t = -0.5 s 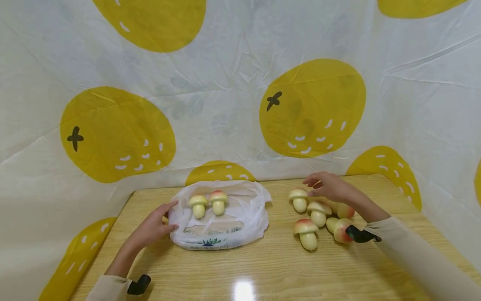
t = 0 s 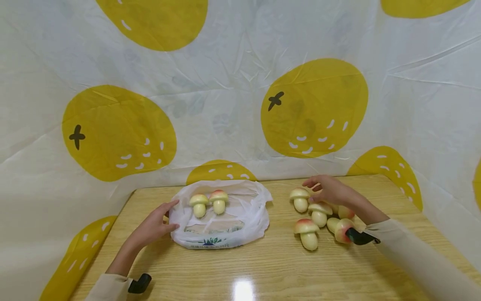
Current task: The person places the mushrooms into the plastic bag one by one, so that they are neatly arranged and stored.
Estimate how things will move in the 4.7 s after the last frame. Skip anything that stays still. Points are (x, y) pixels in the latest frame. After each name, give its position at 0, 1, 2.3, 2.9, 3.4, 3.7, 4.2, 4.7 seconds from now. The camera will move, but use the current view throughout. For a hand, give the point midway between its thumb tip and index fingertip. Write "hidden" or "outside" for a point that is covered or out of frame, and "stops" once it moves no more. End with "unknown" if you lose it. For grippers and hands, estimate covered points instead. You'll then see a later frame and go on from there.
pale yellow toy mushroom: (300, 199) (296, 201) (285, 195) (274, 192) (260, 192) (252, 192) (243, 192) (239, 195)
right hand: (310, 194) (299, 197) (286, 192) (275, 190) (261, 190) (253, 190) (244, 190) (240, 193)

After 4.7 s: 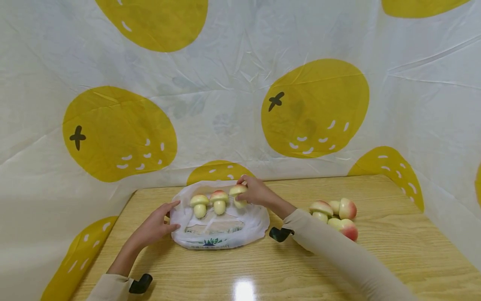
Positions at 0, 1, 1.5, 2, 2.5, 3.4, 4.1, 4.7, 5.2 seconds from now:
right hand: (241, 193) (240, 196) (240, 196) (240, 196) (243, 196) (240, 195) (239, 196) (244, 195) (254, 192)

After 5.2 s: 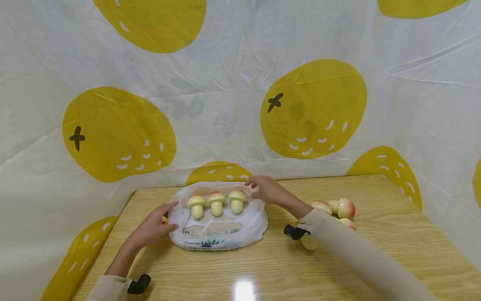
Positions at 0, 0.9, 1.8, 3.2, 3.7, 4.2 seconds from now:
pink-tinged toy mushroom: (321, 207) (321, 207) (321, 207) (314, 209) (310, 208) (308, 207)
right hand: (253, 192) (284, 188) (309, 194) (315, 205) (311, 205) (308, 204)

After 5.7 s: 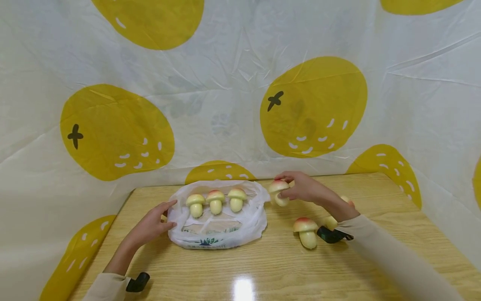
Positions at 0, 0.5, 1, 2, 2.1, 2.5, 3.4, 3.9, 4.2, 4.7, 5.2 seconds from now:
pink-tinged toy mushroom: (280, 192) (264, 189) (255, 191) (252, 195) stops
right hand: (281, 189) (264, 187) (256, 189) (255, 191) (255, 191) (257, 192) (261, 190) (265, 190) (269, 191) (277, 194) (288, 202)

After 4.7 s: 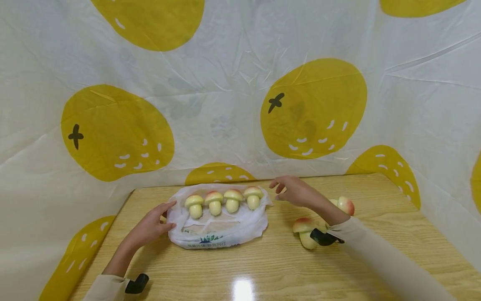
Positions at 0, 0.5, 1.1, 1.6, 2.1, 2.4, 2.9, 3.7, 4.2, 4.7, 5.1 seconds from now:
red-capped toy mushroom: (306, 232) (306, 232) (306, 232) (306, 232) (306, 234) (305, 233) (303, 233) (302, 230) (296, 222) (287, 212) (276, 210)
right hand: (278, 195) (288, 203) (303, 220) (310, 227) (310, 230) (307, 230) (302, 230) (301, 226) (296, 217) (287, 207) (278, 205)

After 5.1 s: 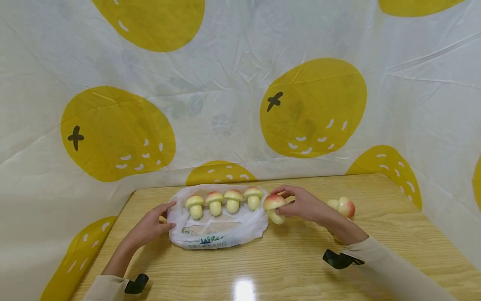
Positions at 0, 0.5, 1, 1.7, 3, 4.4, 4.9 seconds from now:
red-capped toy mushroom: (275, 207) (262, 206) (251, 204) (235, 202) (211, 212) (195, 226) (193, 226)
right hand: (278, 204) (265, 203) (252, 201) (237, 200) (212, 210) (199, 223) (199, 224)

